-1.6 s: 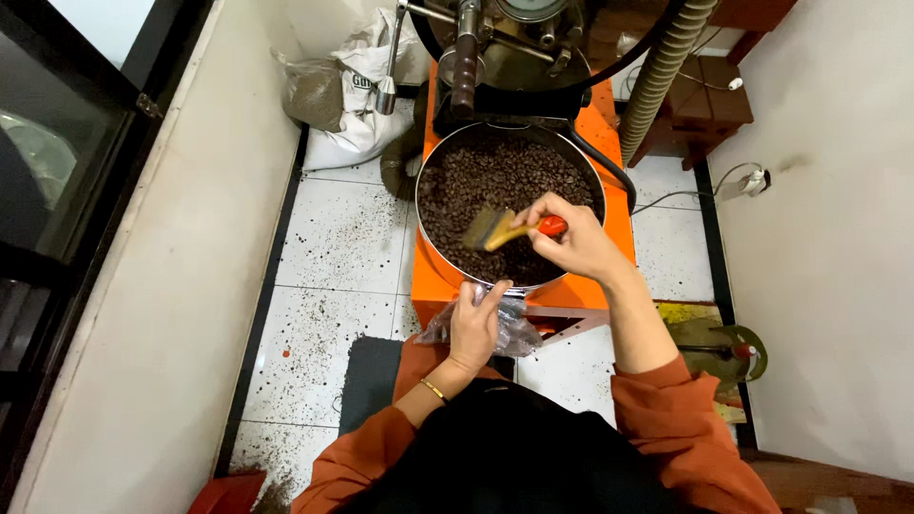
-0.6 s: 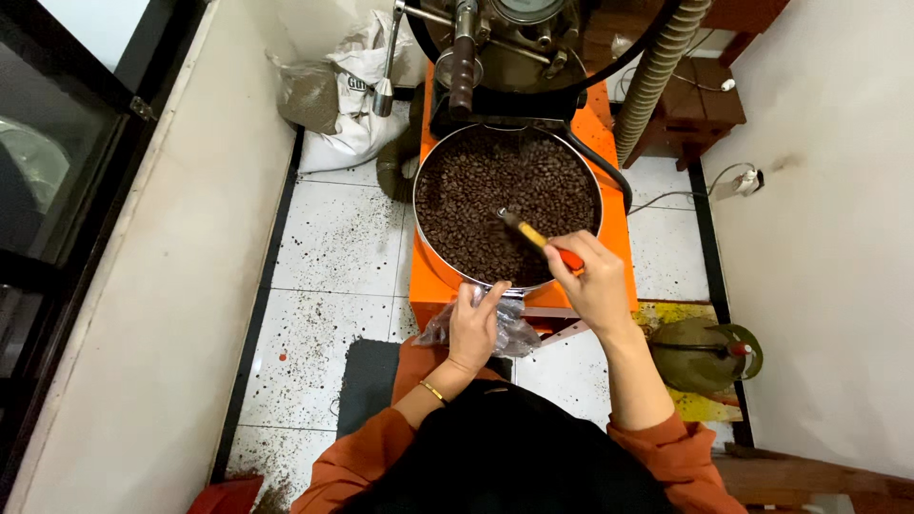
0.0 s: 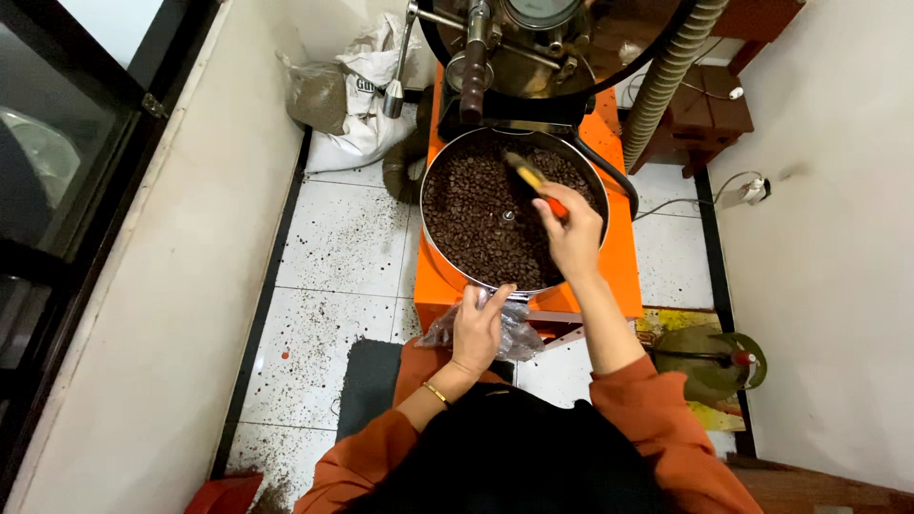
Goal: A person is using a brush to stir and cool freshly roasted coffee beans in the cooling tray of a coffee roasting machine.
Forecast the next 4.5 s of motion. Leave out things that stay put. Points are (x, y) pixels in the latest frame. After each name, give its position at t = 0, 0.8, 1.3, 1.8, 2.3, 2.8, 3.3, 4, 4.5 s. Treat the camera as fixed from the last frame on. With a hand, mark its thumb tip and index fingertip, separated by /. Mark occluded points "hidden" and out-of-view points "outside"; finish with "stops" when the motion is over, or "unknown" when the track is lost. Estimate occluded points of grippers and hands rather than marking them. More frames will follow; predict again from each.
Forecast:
yellow paintbrush with red-tipped handle: (534, 181) (546, 240) (577, 208) (552, 233) (523, 187) (504, 227) (579, 205) (555, 212) (508, 188)
right hand: (535, 197)/(538, 190) (565, 249)/(565, 239) (571, 221)/(579, 213) (569, 239)/(564, 236) (524, 199)/(530, 190) (527, 230)/(526, 228) (589, 213)/(592, 202) (568, 224)/(565, 216) (528, 190)/(528, 182)

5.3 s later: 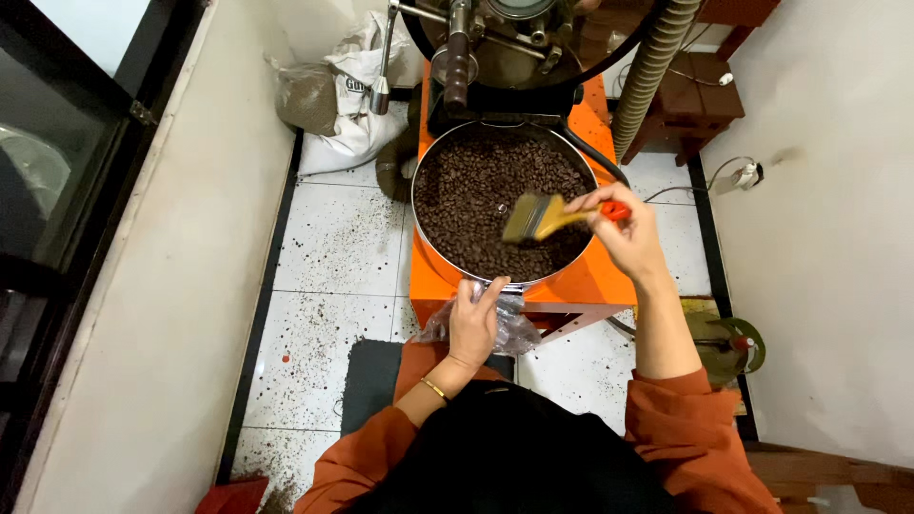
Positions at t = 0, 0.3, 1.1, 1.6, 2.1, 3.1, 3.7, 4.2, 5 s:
yellow paintbrush with red-tipped handle: (561, 216) (572, 183) (540, 184) (490, 203) (552, 232) (529, 238) (486, 196) (546, 231) (529, 240)
right hand: (581, 219)/(578, 209) (569, 204)/(577, 192) (549, 198)/(547, 192) (506, 203)/(508, 198) (572, 230)/(574, 230) (549, 240)/(544, 239) (503, 193)/(506, 189) (563, 230)/(565, 230) (533, 251)/(532, 248)

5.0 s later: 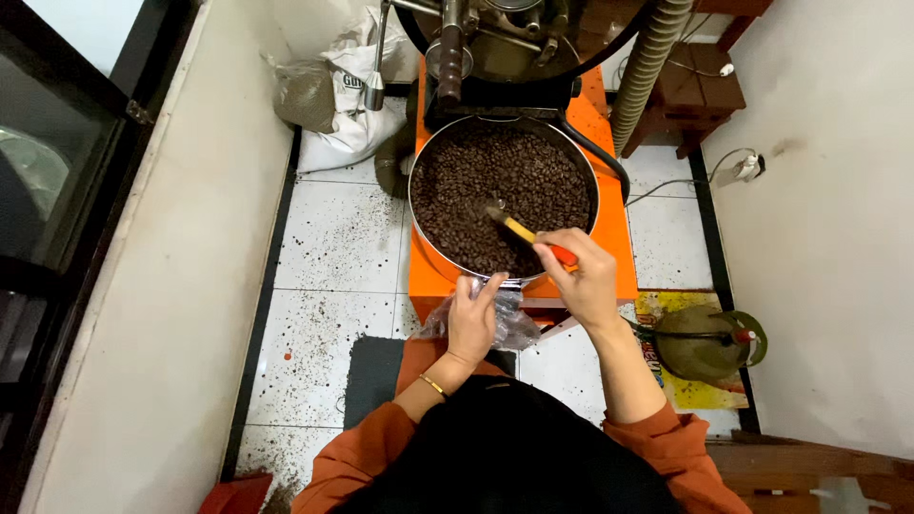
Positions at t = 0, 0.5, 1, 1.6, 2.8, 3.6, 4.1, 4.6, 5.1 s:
yellow paintbrush with red-tipped handle: (528, 236) (527, 168) (491, 217) (562, 193) (496, 165) (548, 219) (546, 208) (543, 179) (484, 184)
right hand: (532, 247)/(531, 243) (532, 183)/(534, 175) (506, 223)/(507, 216) (570, 205)/(572, 196) (507, 174)/(506, 169) (566, 217)/(566, 214) (536, 228)/(541, 218) (551, 196)/(549, 188) (498, 189)/(497, 181)

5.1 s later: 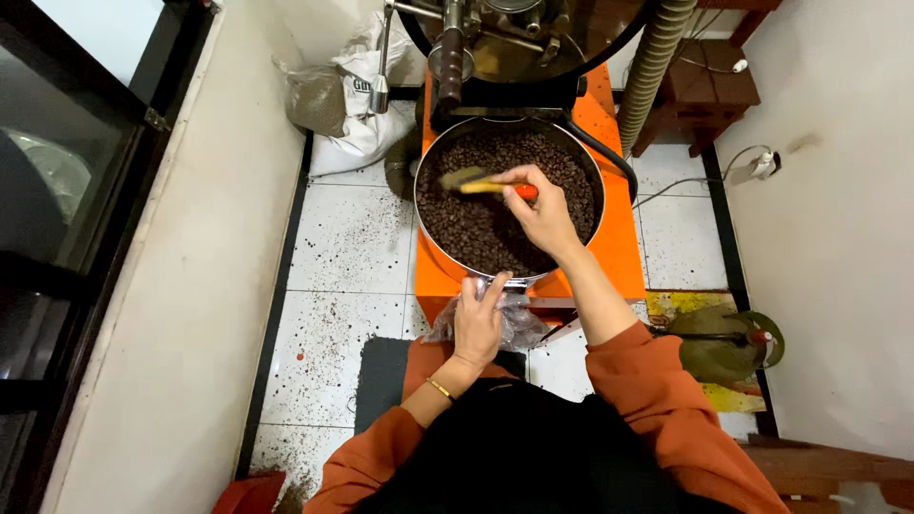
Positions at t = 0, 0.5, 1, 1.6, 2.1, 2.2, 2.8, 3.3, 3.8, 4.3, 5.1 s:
yellow paintbrush with red-tipped handle: (487, 186) (536, 223) (557, 204) (563, 201) (493, 186) (483, 197) (557, 193) (532, 239) (536, 169) (499, 221) (537, 225)
right hand: (501, 189)/(500, 182) (554, 222)/(553, 218) (551, 220)/(557, 214) (573, 217)/(568, 210) (501, 198)/(504, 186) (501, 205)/(499, 191) (573, 206)/(570, 199) (534, 257)/(535, 251) (543, 185)/(544, 180) (521, 224)/(521, 224) (537, 236)/(541, 234)

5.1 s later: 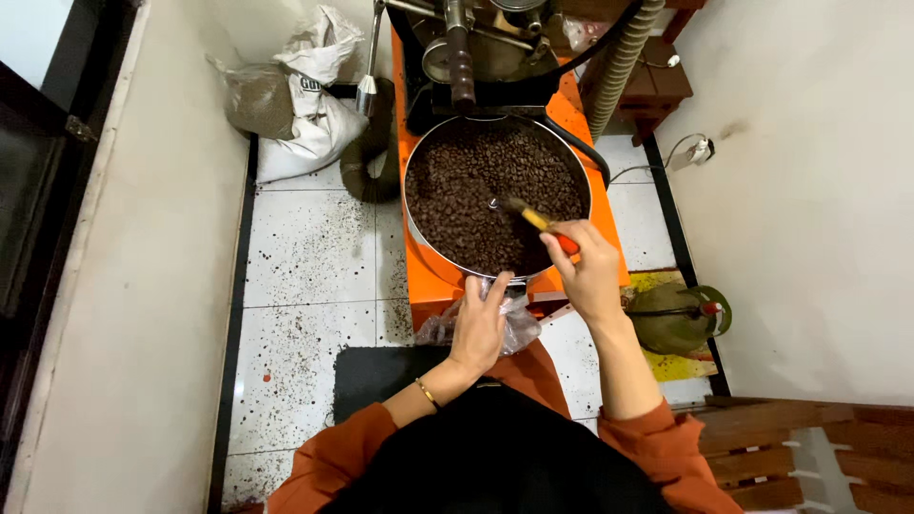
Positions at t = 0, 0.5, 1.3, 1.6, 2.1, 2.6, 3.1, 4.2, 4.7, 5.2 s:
yellow paintbrush with red-tipped handle: (541, 223) (551, 170) (515, 230) (562, 215) (540, 215) (535, 226) (515, 150) (562, 184) (538, 225) (530, 158)
right hand: (542, 234)/(545, 232) (560, 185)/(562, 179) (540, 233)/(541, 234) (590, 209)/(587, 212) (537, 229)/(541, 223) (560, 231)/(550, 229) (524, 151)/(526, 147) (581, 186)/(582, 182) (549, 226)/(548, 223) (545, 164)/(542, 160)

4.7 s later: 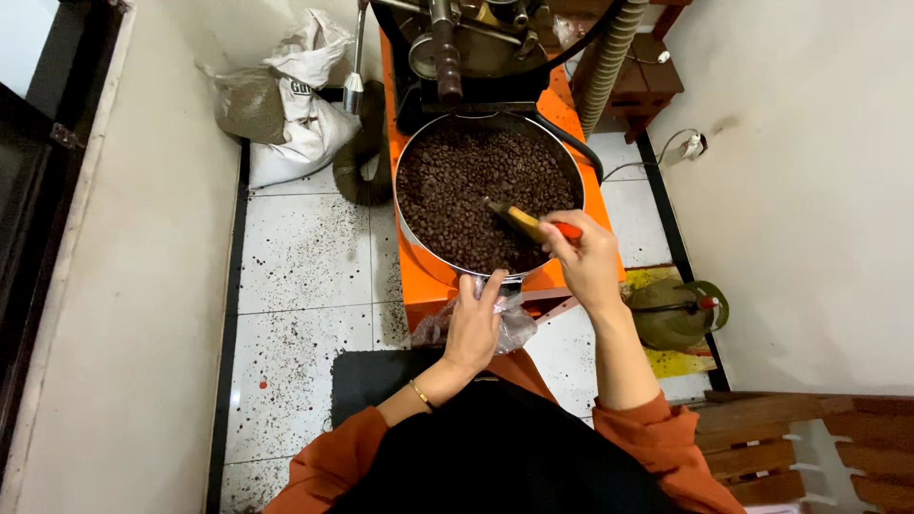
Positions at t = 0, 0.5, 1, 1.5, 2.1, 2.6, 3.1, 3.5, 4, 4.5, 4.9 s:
yellow paintbrush with red-tipped handle: (531, 223) (522, 155) (481, 195) (533, 227) (532, 218) (553, 208) (486, 151) (477, 202) (553, 221) (540, 205) (535, 228)
right hand: (542, 223)/(541, 220) (537, 161)/(535, 157) (495, 189)/(502, 182) (549, 226)/(551, 221) (532, 228)/(537, 223) (587, 208)/(569, 206) (499, 151)/(498, 148) (484, 195)/(490, 191) (569, 220)/(566, 216) (537, 213)/(543, 207) (552, 219)/(549, 218)

